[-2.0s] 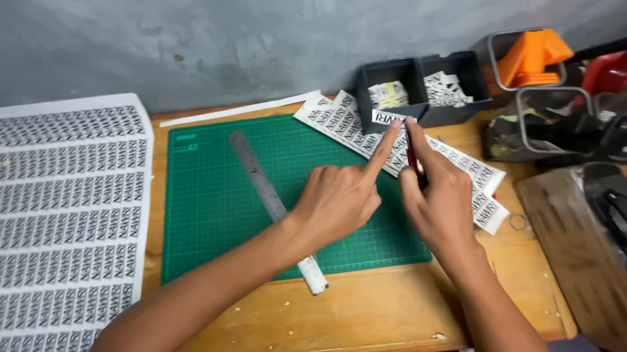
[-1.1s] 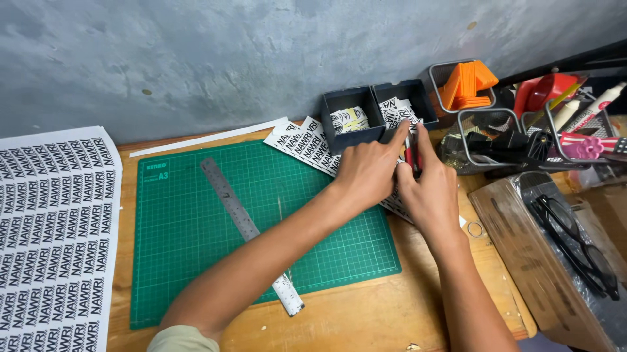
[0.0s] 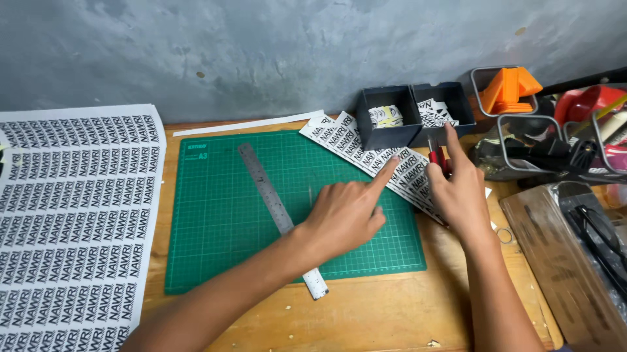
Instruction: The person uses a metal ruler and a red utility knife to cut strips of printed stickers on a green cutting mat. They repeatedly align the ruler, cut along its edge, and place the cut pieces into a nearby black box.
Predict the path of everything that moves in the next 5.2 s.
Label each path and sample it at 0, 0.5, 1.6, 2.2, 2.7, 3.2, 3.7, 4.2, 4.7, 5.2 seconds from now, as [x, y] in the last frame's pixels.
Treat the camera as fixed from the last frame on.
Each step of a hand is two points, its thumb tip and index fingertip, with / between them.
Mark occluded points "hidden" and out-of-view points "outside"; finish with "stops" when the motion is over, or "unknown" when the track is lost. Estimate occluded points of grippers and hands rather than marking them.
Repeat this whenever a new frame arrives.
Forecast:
red utility knife: [439, 159] [315, 219] [266, 222] [266, 222] [266, 222] [266, 222] [266, 222] [266, 222] [266, 222] [279, 215]
strip of NAWRI stickers: [372, 164] [372, 164] [342, 174] [321, 194] [317, 196] [312, 196] [312, 196] [318, 198] [321, 194] [331, 201]
small white paper scrap: hidden hidden hidden hidden hidden [318, 219] [321, 215] [281, 139] [272, 123] [272, 123]
left hand: [375, 215]/[395, 159] [313, 243]/[288, 190] [314, 245]/[295, 191] [277, 217]/[270, 189] [249, 211]/[262, 180] [297, 220]/[304, 205] [291, 216]/[298, 204] [294, 217]/[281, 174] [285, 216]/[272, 178] [266, 208]/[256, 170]
right hand: [436, 167]/[446, 127] [330, 233]/[327, 205] [339, 213]/[343, 185] [326, 225]/[323, 208] [326, 224]/[320, 211] [325, 225]/[322, 220] [328, 217]/[324, 214] [295, 141]/[292, 135] [308, 169]/[311, 167] [335, 232]/[339, 217]

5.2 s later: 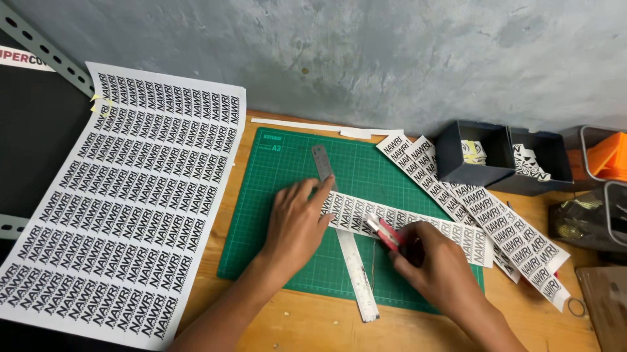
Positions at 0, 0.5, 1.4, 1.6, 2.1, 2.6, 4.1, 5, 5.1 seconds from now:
red utility knife: [392, 239] [397, 240] [395, 237] [395, 239] [391, 235] [360, 248] [361, 241] stops
metal ruler: [345, 233] [345, 233] [344, 232] [343, 232] [329, 246] stops
strip of NAWRI stickers: [404, 227] [414, 228] [424, 231] [423, 231] [421, 230] [418, 230] [402, 228] stops
left hand: [331, 217]/[333, 177] [352, 220]/[346, 167] [355, 234]/[339, 192] [355, 238]/[339, 177] [340, 254]/[314, 192] [343, 244]/[338, 172] [331, 246]/[320, 194] stops
right hand: [396, 258]/[402, 244] [386, 246]/[398, 212] [385, 248]/[404, 212] [386, 248]/[403, 213] [386, 248]/[403, 212] [371, 263]/[370, 250] [379, 250]/[377, 216] stops

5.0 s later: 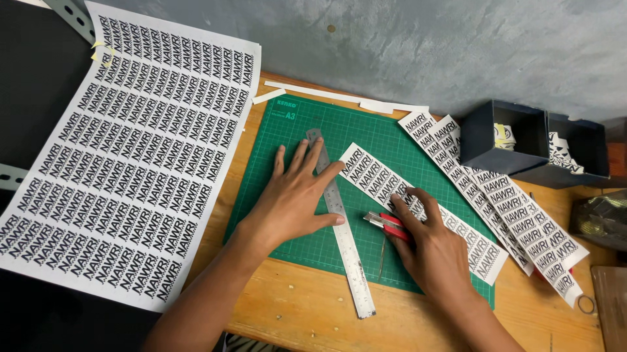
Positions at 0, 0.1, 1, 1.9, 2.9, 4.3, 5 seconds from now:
red utility knife: [394, 226] [393, 226] [393, 227] [393, 230] [454, 210] [407, 199] [419, 196]
metal ruler: [340, 223] [339, 222] [340, 221] [333, 229] [427, 240] [375, 214] [375, 213]
strip of NAWRI stickers: [421, 212] [421, 212] [420, 213] [416, 213] [373, 214] [309, 187] [311, 186]
left hand: [341, 222]/[342, 165] [340, 222]/[340, 168] [346, 207]/[333, 125] [328, 220]/[335, 142] [390, 263]/[401, 211] [384, 227]/[382, 174] [387, 232]/[381, 171]
right hand: [394, 234]/[395, 197] [393, 233]/[393, 197] [391, 234]/[396, 200] [391, 236]/[392, 202] [429, 207]/[441, 181] [410, 209]/[409, 173] [421, 199]/[412, 171]

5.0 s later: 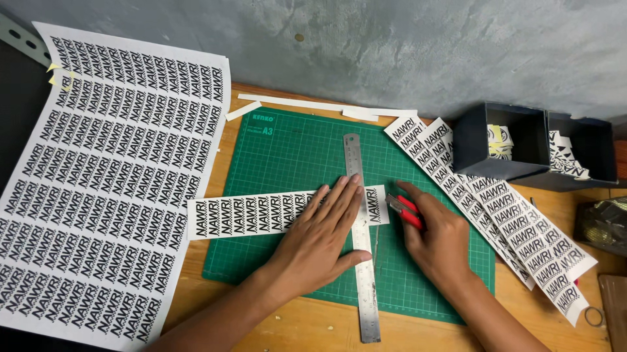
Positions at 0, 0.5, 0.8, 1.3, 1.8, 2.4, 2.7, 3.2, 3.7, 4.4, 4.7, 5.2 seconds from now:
red utility knife: [409, 212] [404, 214] [403, 213] [385, 230] [379, 237] [380, 234] [381, 235] [403, 219] [392, 229] [402, 222] stops
metal ruler: [361, 237] [361, 237] [362, 236] [357, 232] [350, 218] [350, 222] [351, 217] stops
strip of NAWRI stickers: [289, 212] [290, 211] [291, 211] [282, 208] [280, 196] [278, 216] stops
left hand: [374, 256]/[364, 190] [374, 255]/[364, 190] [373, 252]/[364, 188] [365, 247]/[356, 183] [359, 238]/[349, 171] [365, 240]/[348, 178] [359, 238]/[352, 178] [367, 245]/[351, 176] stops
right hand: [411, 214]/[399, 186] [407, 215]/[397, 185] [404, 214]/[395, 187] [385, 223]/[376, 195] [376, 233]/[368, 200] [379, 229]/[370, 197] [381, 230]/[370, 198] [408, 215]/[392, 188] [394, 221]/[376, 198] [407, 221]/[388, 193] stops

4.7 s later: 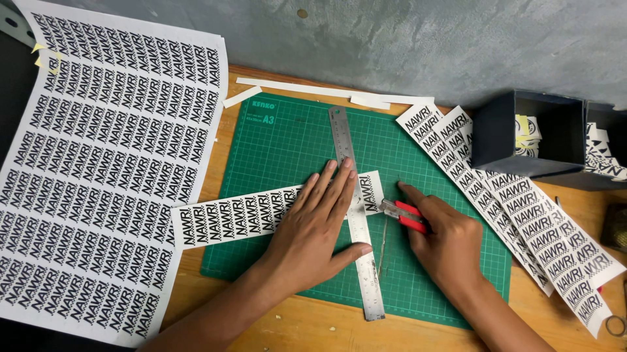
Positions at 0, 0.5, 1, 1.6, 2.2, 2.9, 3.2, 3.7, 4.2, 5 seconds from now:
red utility knife: [409, 217] [411, 217] [423, 215] [428, 215] [456, 215] [406, 205] [408, 205] [410, 204] [410, 204] [422, 199]
left hand: [373, 245]/[357, 173] [374, 243]/[357, 172] [374, 243]/[357, 172] [374, 245]/[358, 183] [373, 253]/[357, 194] stops
right hand: [420, 215]/[402, 186] [421, 216]/[401, 187] [418, 211]/[411, 181] [423, 209]/[416, 180] [439, 196]/[433, 184] [413, 212]/[409, 171] [412, 206]/[407, 174] [414, 206]/[410, 171] [416, 208]/[409, 172] [411, 204]/[412, 175]

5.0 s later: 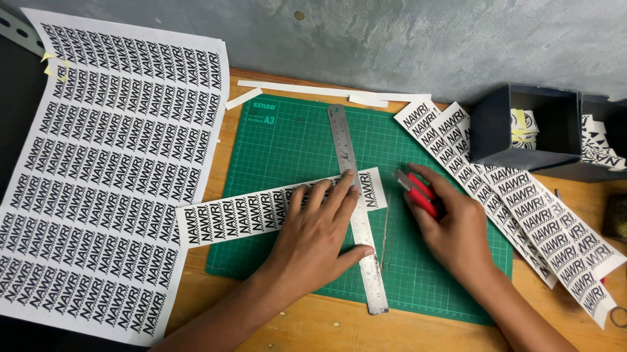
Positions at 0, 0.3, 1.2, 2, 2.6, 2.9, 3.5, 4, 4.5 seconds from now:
red utility knife: [421, 195] [428, 187] [417, 180] [415, 180] [416, 180] [415, 180] [416, 180] [416, 180] [401, 192]
right hand: [410, 200]/[410, 170] [416, 203]/[412, 176] [409, 195]/[417, 165] [410, 196]/[416, 165] [409, 196]/[416, 165] [409, 196]/[417, 165] [409, 196]/[416, 165] [409, 195]/[415, 165] [400, 212]/[401, 167]

